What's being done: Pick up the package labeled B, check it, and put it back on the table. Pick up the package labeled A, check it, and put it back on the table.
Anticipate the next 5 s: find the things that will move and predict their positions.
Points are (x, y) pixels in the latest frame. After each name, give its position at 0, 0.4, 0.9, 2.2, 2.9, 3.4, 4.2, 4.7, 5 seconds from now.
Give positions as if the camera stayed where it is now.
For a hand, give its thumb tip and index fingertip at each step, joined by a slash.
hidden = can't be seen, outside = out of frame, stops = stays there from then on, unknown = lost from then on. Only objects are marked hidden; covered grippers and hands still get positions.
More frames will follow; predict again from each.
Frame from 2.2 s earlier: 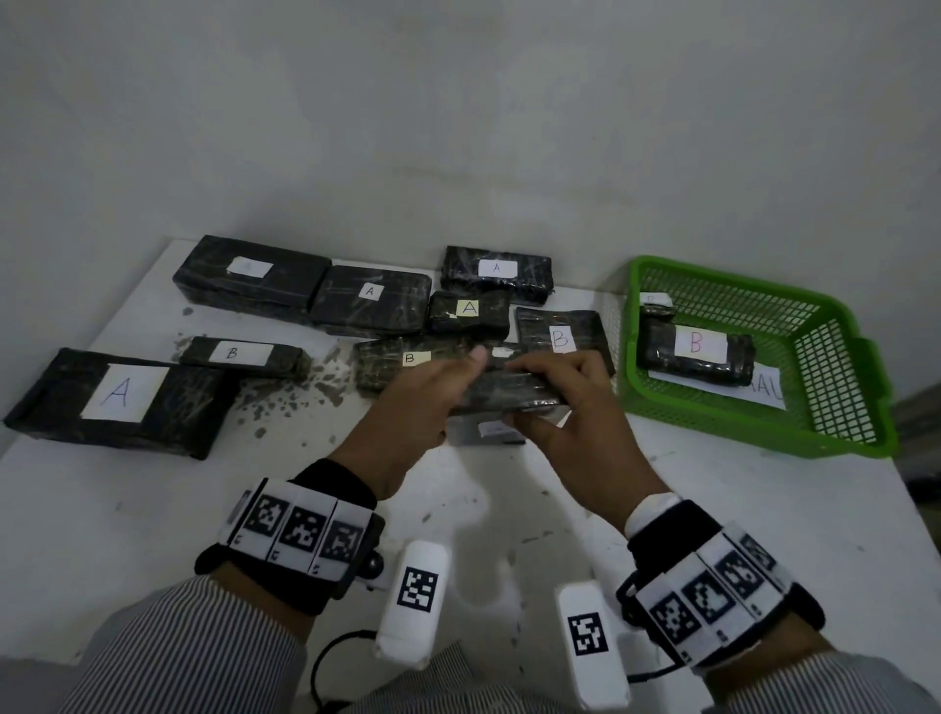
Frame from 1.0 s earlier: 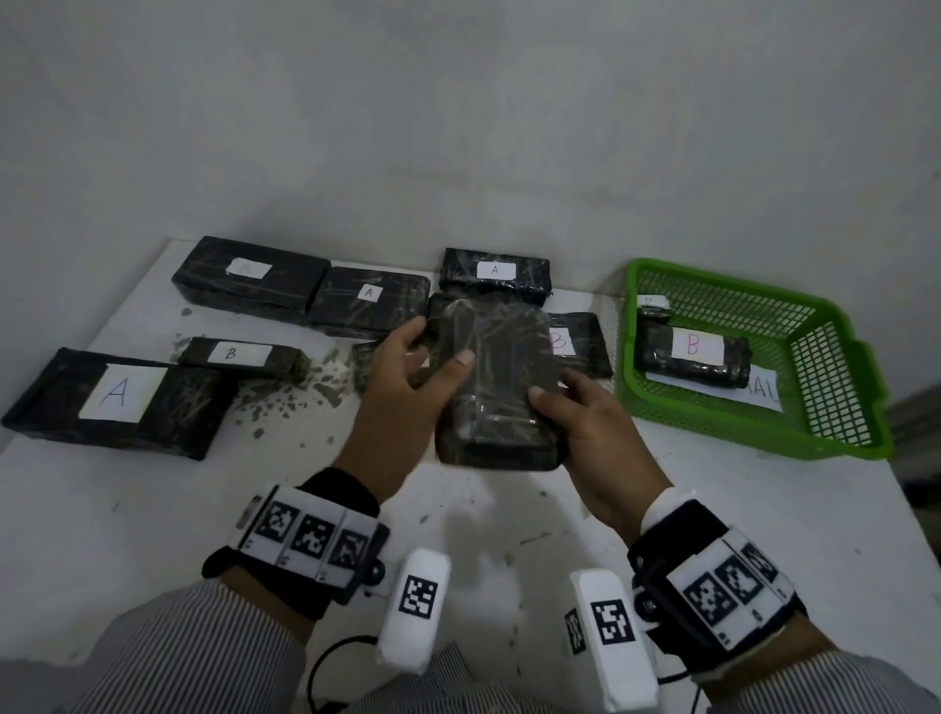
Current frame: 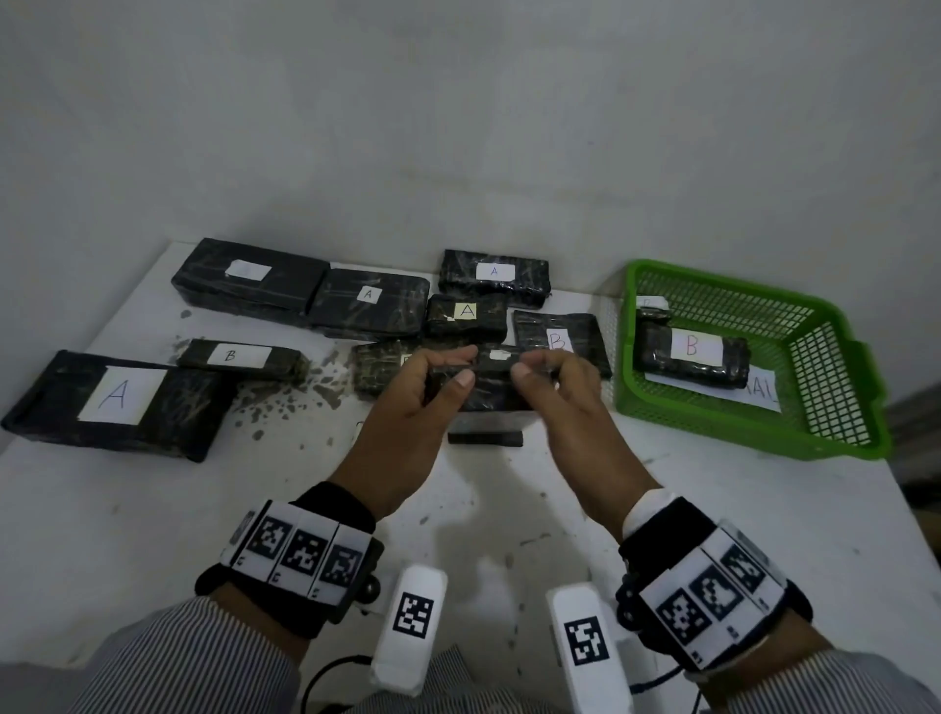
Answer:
flat black package labeled B: (493, 390) (499, 383) (469, 472) (120, 532) (56, 519) stops
large black package labeled A: (121, 403) (121, 403) (121, 403) (121, 403) (121, 403) (131, 406) (358, 374) (587, 392) (602, 407)
left hand: (466, 371)/(476, 359) (465, 394)/(447, 368) (415, 430)/(439, 407) (40, 534)/(14, 522) (43, 451)/(30, 438) (99, 409)/(42, 403) (269, 358)/(255, 337) (556, 417)/(500, 379) (581, 421)/(507, 382)
right hand: (518, 361)/(517, 362) (532, 394)/(530, 358) (512, 395)/(500, 381) (170, 520)/(171, 506) (161, 435)/(166, 452) (169, 395)/(200, 406) (433, 358)/(449, 350) (622, 415)/(690, 354) (623, 440)/(689, 372)

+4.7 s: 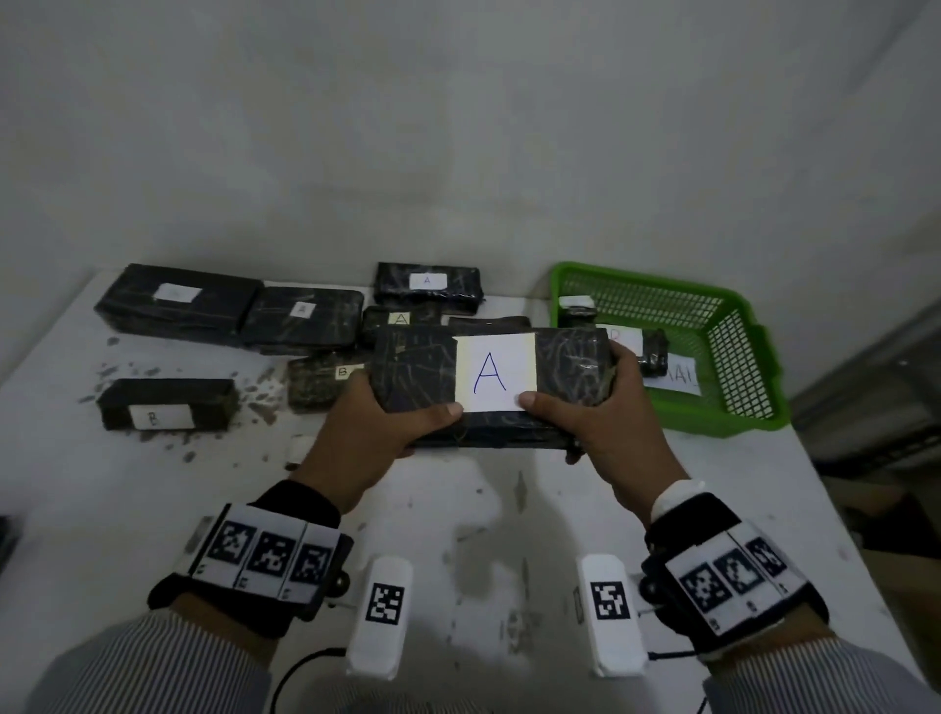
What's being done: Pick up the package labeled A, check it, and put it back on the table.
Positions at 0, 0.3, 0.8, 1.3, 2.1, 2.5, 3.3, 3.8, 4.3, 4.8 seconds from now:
large black package labeled A: (493, 383) (507, 396) (469, 417) (476, 413) (476, 420) (471, 417) (464, 418) (467, 427) (467, 431) (459, 408)
left hand: (459, 407)/(416, 378) (484, 409)/(420, 380) (404, 366)/(375, 379) (454, 382)/(389, 374) (415, 375)/(379, 382) (402, 379)/(385, 391) (457, 448)/(379, 379) (436, 399)/(384, 385) (398, 383)/(382, 407) (387, 394)/(367, 365)
right hand: (522, 401)/(589, 342) (524, 424)/(593, 359) (494, 398)/(565, 364) (484, 384)/(566, 352) (541, 362)/(564, 360) (542, 369)/(551, 358) (472, 441)/(554, 336) (491, 403)/(544, 374) (514, 371)/(545, 376) (495, 389)/(542, 351)

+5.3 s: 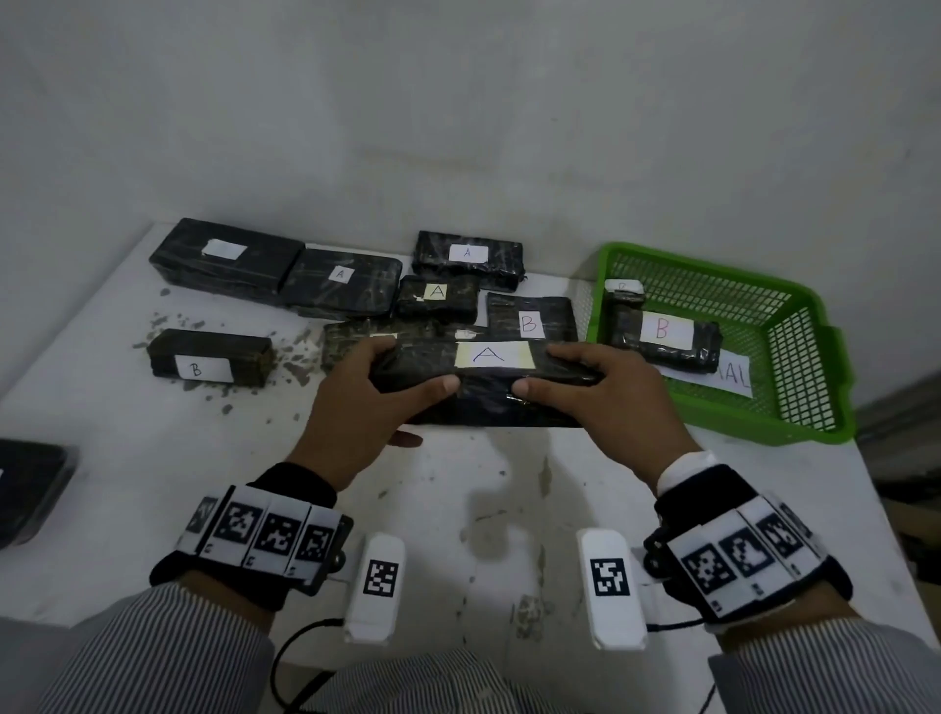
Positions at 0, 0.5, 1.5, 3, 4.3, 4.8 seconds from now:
large black package labeled A: (490, 380) (493, 362) (494, 371) (505, 384) (495, 372) (493, 355)
left hand: (450, 383)/(403, 333) (466, 375)/(404, 332) (439, 392)/(444, 338) (453, 372)/(406, 325) (440, 381)/(377, 299) (464, 365)/(396, 302)
right hand: (516, 383)/(542, 352) (529, 363)/(583, 332) (540, 387)/(535, 338) (537, 364)/(591, 336) (546, 385)/(584, 298) (576, 316)/(572, 327)

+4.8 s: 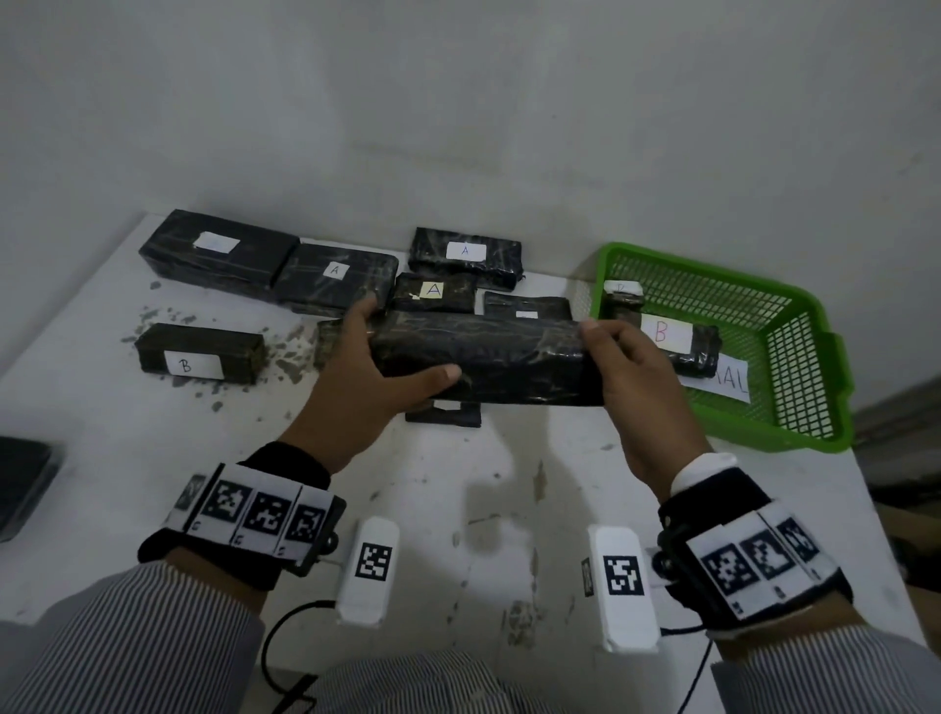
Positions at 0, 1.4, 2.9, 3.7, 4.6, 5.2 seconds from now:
large black package labeled A: (488, 359) (491, 367) (517, 374) (516, 402) (516, 360) (500, 342)
left hand: (458, 369)/(390, 303) (473, 373)/(404, 348) (489, 343)/(500, 333) (421, 273)/(480, 329) (513, 356)/(498, 341) (467, 329)/(466, 323)
right hand: (574, 321)/(569, 331) (498, 373)/(580, 337) (535, 335)/(538, 329) (535, 363)/(530, 329) (533, 343)/(510, 346) (510, 384)/(525, 317)

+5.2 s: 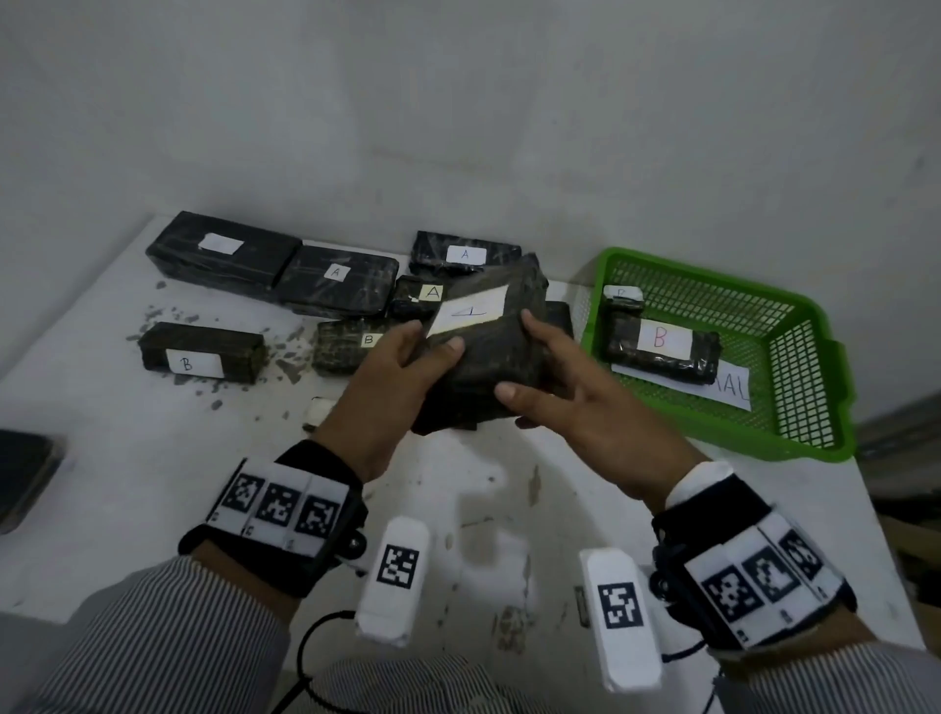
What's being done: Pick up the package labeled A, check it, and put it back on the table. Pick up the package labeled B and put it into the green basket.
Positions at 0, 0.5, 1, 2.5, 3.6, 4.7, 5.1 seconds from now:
large black package labeled A: (482, 342) (468, 398) (332, 382) (147, 405) (99, 397) stops
narrow dark package labeled B: (203, 352) (203, 352) (203, 352) (275, 365) (456, 330) (551, 356) (548, 364)
left hand: (459, 330)/(458, 325) (383, 401)/(360, 338) (143, 413)/(131, 390) (36, 387)/(33, 369) (356, 285)/(348, 270) (532, 360)/(517, 342) (526, 378)/(512, 346)
right hand: (499, 386)/(518, 320) (537, 351)/(524, 356) (323, 421)/(354, 408) (201, 365)/(222, 353) (402, 299)/(449, 281) (580, 365)/(598, 347) (574, 381)/(596, 357)

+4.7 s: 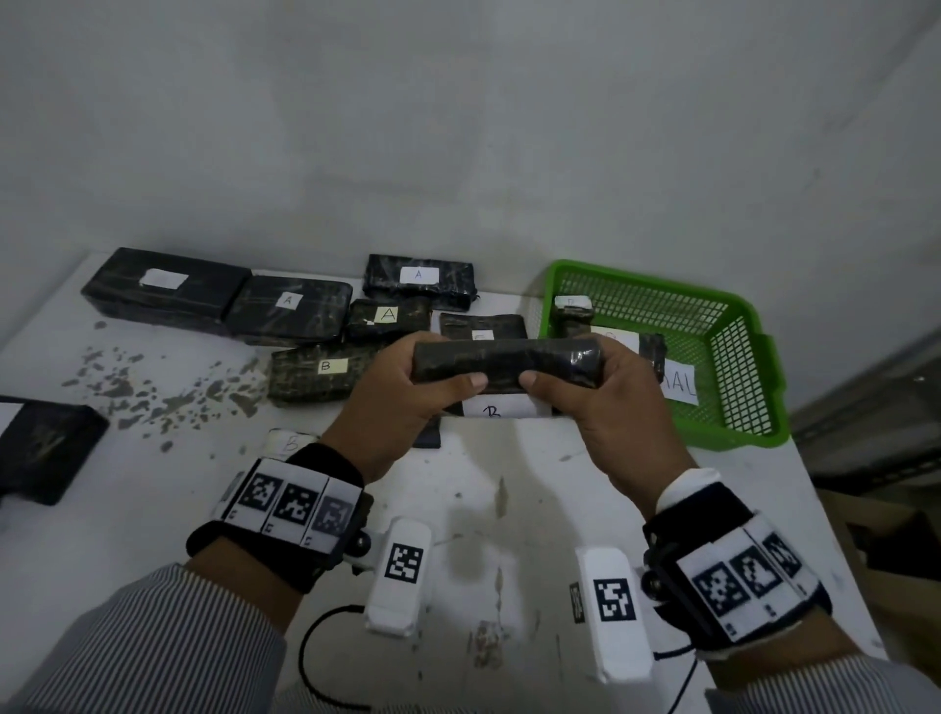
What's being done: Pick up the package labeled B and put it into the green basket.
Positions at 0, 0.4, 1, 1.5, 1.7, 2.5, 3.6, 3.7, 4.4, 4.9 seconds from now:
narrow dark package labeled B: (507, 368) (504, 375) (503, 368) (506, 381) (503, 374) (505, 380) (499, 381) (497, 384) (507, 400) (506, 393)
left hand: (480, 376)/(466, 359) (476, 393)/(460, 364) (479, 385)/(454, 362) (478, 377)/(463, 346) (465, 382)/(456, 328) (471, 387)/(461, 358) (467, 354)/(459, 362) (466, 364)/(457, 367) (485, 356)/(503, 369) (496, 366)/(519, 359)
right hand: (526, 377)/(542, 358) (522, 393)/(540, 368) (524, 361)/(541, 365) (531, 384)/(546, 348) (529, 393)/(543, 343) (530, 366)/(546, 358) (529, 358)/(538, 351) (531, 356)/(534, 370) (508, 395)/(526, 375) (523, 373)/(511, 381)

